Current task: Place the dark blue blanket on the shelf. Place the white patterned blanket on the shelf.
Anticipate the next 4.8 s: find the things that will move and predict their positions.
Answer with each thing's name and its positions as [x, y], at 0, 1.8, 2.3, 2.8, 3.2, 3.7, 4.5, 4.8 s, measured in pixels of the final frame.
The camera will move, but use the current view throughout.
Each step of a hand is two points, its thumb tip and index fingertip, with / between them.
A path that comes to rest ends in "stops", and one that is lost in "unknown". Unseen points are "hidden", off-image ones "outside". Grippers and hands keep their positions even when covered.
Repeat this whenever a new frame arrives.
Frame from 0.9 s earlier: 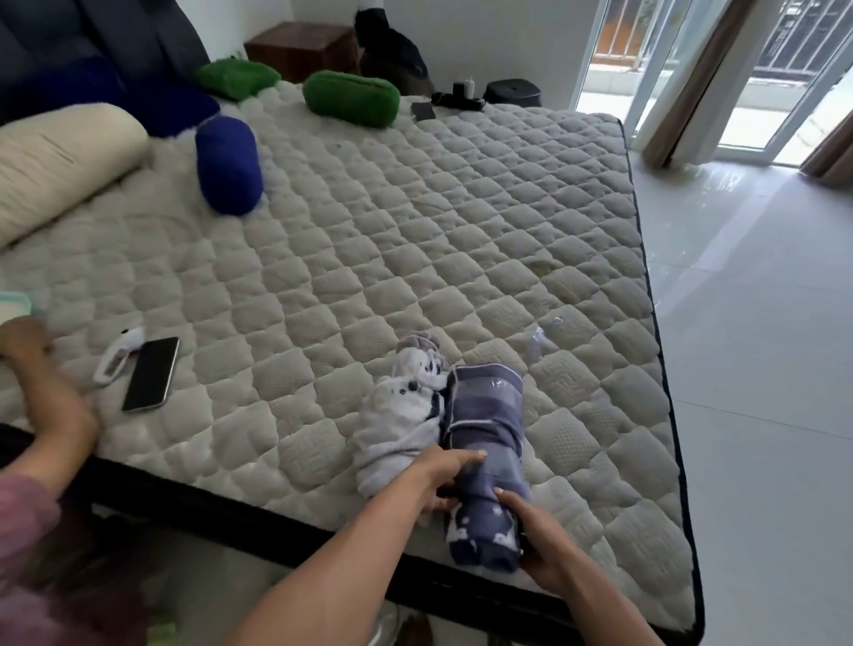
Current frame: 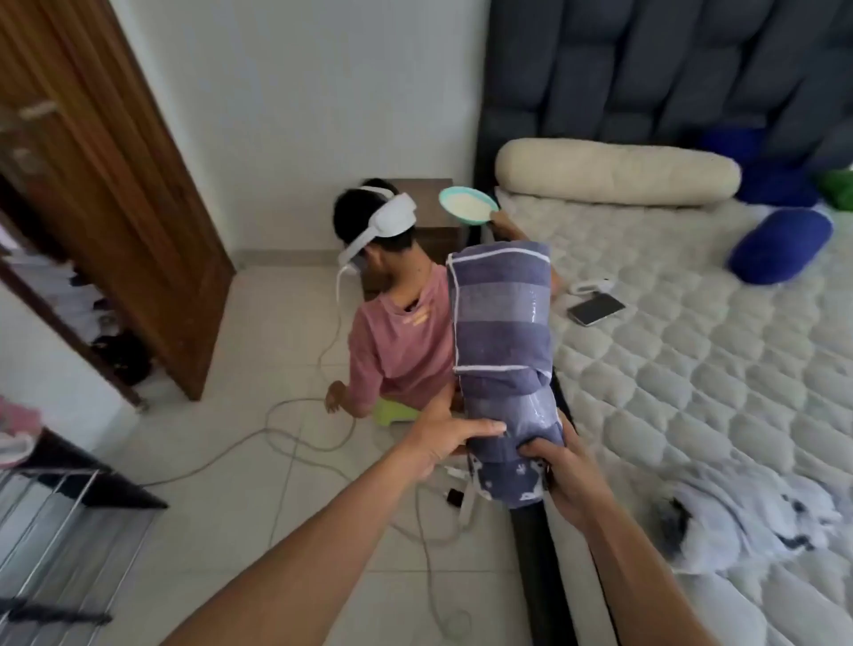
rolled dark blue checked blanket: [504, 373] outside outside outside outside stops
rolled white patterned blanket: [746, 515] [746, 515] [746, 515] [746, 515] [746, 515] [746, 515] [737, 519] [757, 541]
left hand: [508, 426]/[490, 387] outside outside outside [218, 395]/[212, 400] [541, 425]/[533, 425] [766, 490]/[708, 476] [802, 522]/[736, 513]
right hand: [520, 454]/[515, 415] outside outside [10, 456]/[24, 452] [280, 421]/[276, 421] [611, 516]/[602, 511] [760, 544]/[741, 563] [784, 553]/[767, 563]

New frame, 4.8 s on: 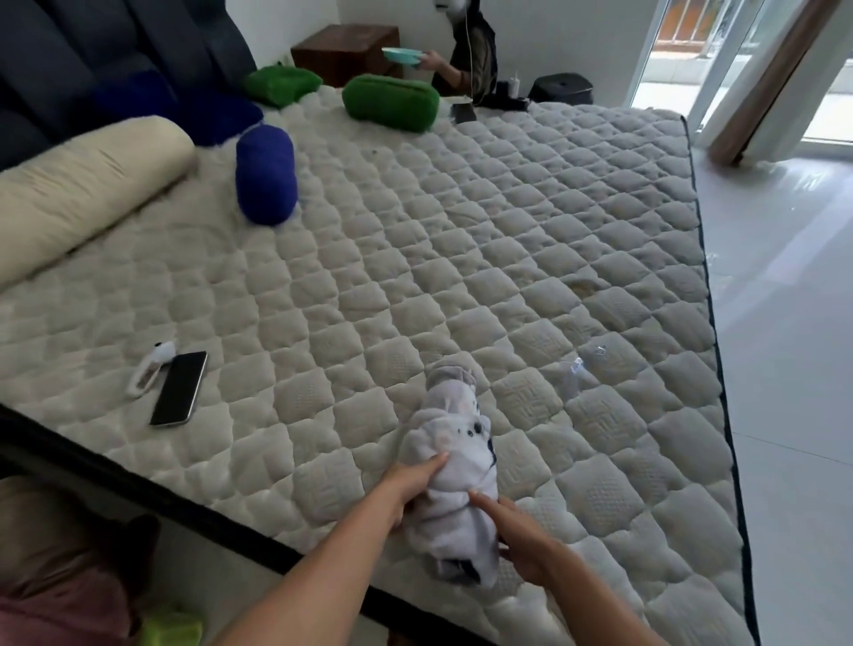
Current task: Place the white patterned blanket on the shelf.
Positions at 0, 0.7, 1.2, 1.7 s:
rolled white patterned blanket: [450, 472] outside hidden hidden
left hand: [449, 450]/[425, 475] outside unknown
right hand: [465, 490]/[467, 493] outside/[347, 617] unknown

